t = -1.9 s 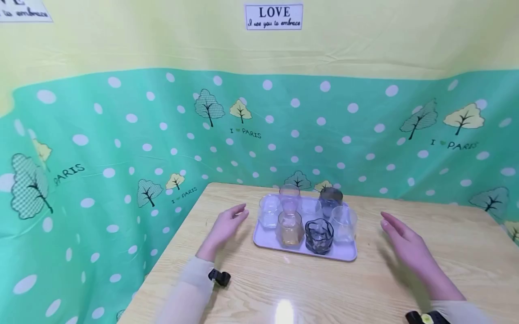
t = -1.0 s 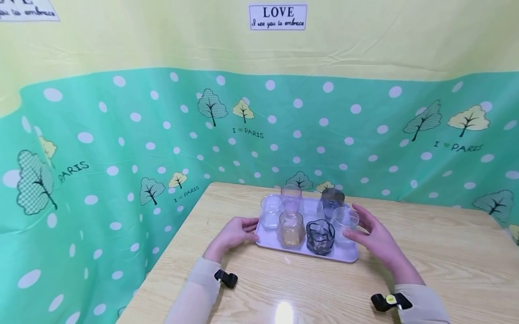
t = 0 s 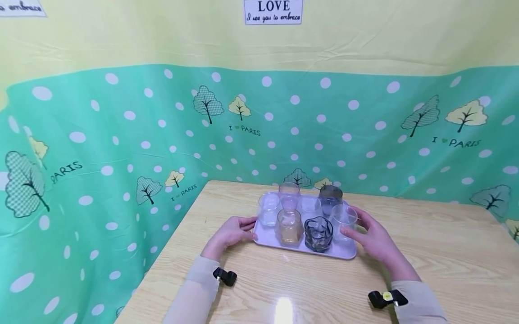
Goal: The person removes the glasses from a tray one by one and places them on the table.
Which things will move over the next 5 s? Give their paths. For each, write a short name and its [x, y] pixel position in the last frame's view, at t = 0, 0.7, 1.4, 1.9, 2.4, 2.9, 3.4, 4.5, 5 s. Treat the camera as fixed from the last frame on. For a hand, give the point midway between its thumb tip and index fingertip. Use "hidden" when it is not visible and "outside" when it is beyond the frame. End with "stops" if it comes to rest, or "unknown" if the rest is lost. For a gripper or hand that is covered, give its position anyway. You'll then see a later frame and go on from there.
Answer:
clear faceted glass: [343, 222] [343, 223] [344, 222] [348, 218] [362, 212] [370, 206] stops
right hand: [345, 219] [345, 218] [345, 217] [353, 212] [367, 205] [377, 199] [376, 199] [379, 205] [377, 207]

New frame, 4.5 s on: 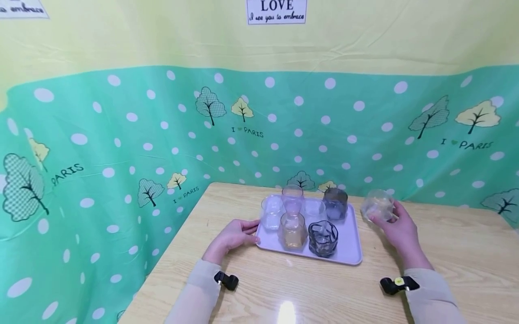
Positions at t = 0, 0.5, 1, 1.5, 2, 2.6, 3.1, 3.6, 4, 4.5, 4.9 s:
right hand: [385, 208] [383, 211] [388, 202] [382, 193] [351, 201] [325, 235] [324, 236] [325, 237] stops

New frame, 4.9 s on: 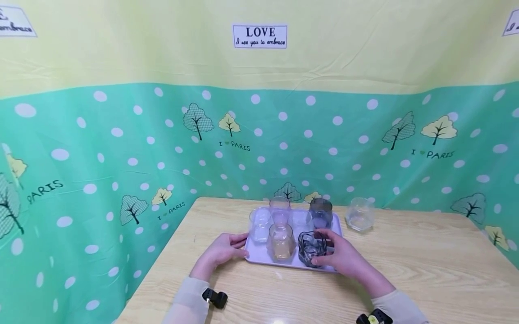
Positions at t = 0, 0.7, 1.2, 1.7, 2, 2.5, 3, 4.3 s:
dark wavy-patterned glass: [312, 248] [315, 250] [316, 250] [324, 248] [337, 246] [358, 245] [388, 235] [391, 219]
right hand: [311, 248] [314, 250] [314, 251] [324, 248] [337, 243] [360, 242] [391, 234] [396, 217]

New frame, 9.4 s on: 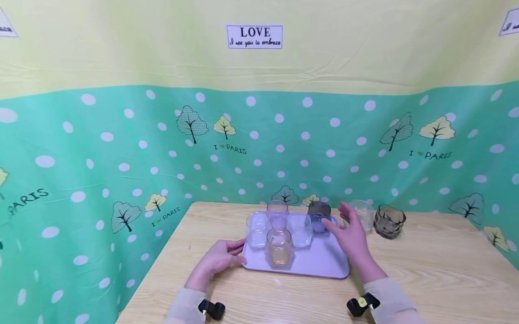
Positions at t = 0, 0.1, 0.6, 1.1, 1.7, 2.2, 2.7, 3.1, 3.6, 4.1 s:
smoky gray faceted glass: [319, 217] [319, 217] [319, 217] [319, 216] [320, 216] [320, 217] [321, 217] [321, 217] [324, 218] [330, 220]
right hand: [332, 211] [330, 210] [320, 207] [318, 207] [318, 209] [319, 210] [318, 209] [319, 211] [324, 211] [332, 212]

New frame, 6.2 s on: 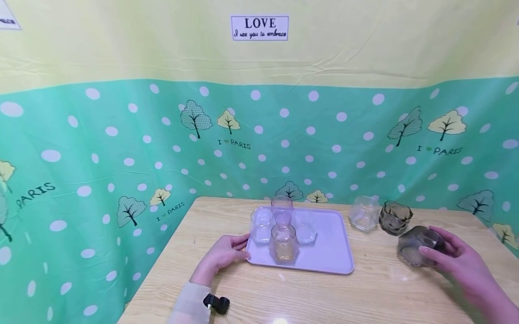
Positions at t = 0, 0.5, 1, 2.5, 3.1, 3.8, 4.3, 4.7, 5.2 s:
smoky gray faceted glass: [418, 247] [434, 235] [431, 226] [428, 221] stops
right hand: [425, 239] [445, 222] [442, 214] [439, 213] unknown

